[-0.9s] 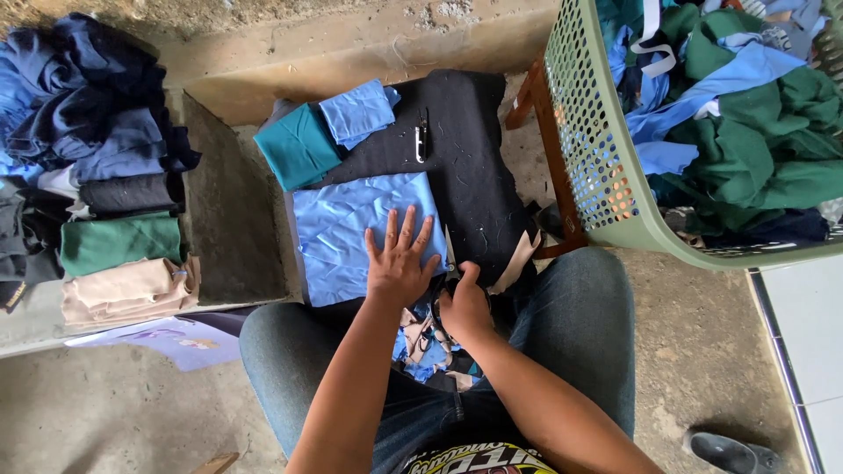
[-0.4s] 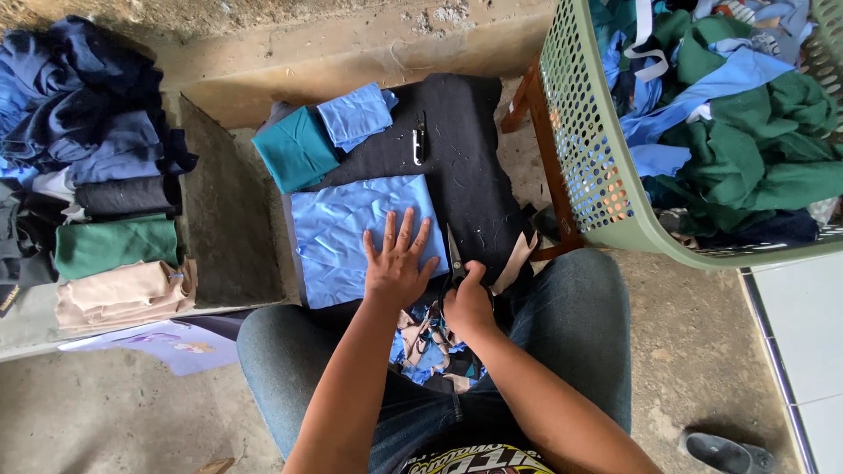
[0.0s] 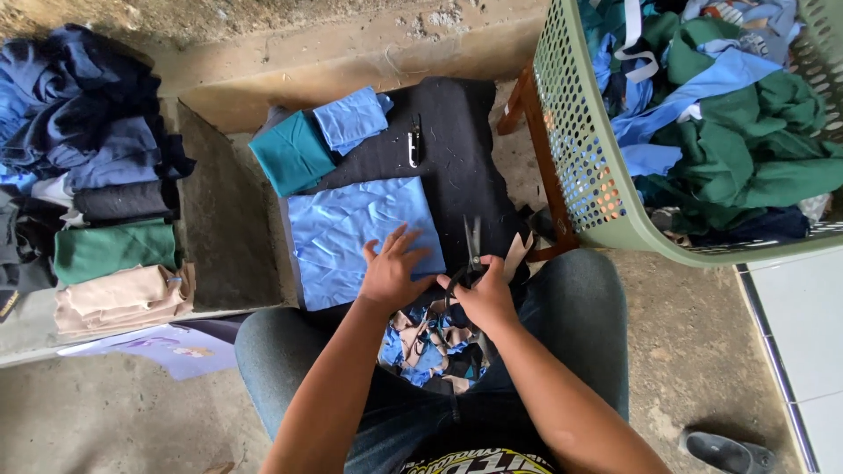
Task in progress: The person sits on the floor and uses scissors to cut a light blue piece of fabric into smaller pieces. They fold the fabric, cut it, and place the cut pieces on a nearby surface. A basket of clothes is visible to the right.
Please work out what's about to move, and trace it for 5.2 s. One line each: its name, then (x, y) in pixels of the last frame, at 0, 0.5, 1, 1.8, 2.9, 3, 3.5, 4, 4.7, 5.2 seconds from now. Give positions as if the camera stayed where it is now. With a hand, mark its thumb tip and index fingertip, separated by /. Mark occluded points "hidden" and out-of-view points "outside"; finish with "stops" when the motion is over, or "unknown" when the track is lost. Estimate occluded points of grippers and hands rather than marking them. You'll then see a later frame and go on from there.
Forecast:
black-handled scissors: (473, 265) (477, 253) (466, 270) (447, 257) (444, 251) (445, 251) (448, 247) (450, 247) (463, 243) (478, 228)
left hand: (435, 282)/(429, 255) (418, 272)/(421, 262) (410, 239)/(414, 236) (418, 242)/(421, 233) (425, 242)/(417, 205) (426, 244)/(417, 206) (429, 247)/(417, 206) (429, 248)/(417, 207) (430, 249)/(416, 206) (416, 264)/(417, 259)
right hand: (443, 277)/(480, 264) (459, 258)/(480, 260) (464, 294)/(497, 257) (436, 272)/(474, 237) (432, 271)/(465, 233) (432, 271)/(463, 232) (444, 271)/(463, 233) (450, 271)/(464, 234) (461, 258)/(474, 232) (458, 244)/(486, 219)

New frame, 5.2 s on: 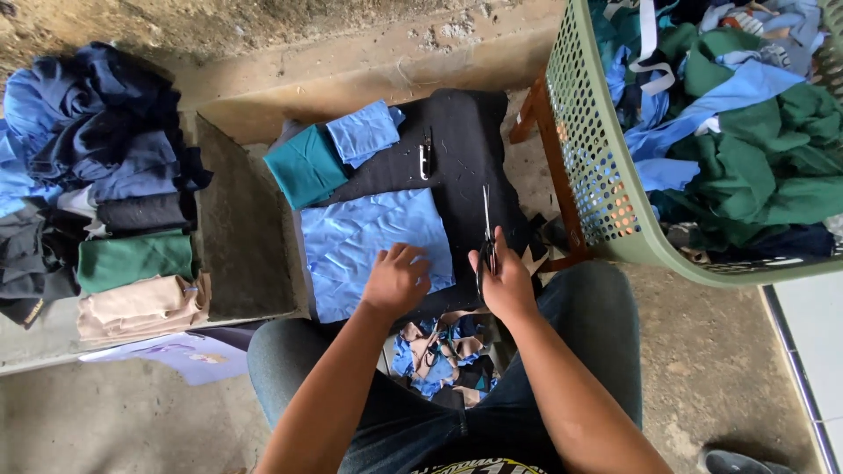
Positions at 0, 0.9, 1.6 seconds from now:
black-handled scissors: (487, 242) (455, 258) (452, 255)
left hand: (425, 277)/(426, 272) (418, 232)/(420, 230) (412, 229)/(416, 226)
right hand: (467, 258)/(495, 233) (450, 280)/(477, 245) (448, 274)/(473, 238)

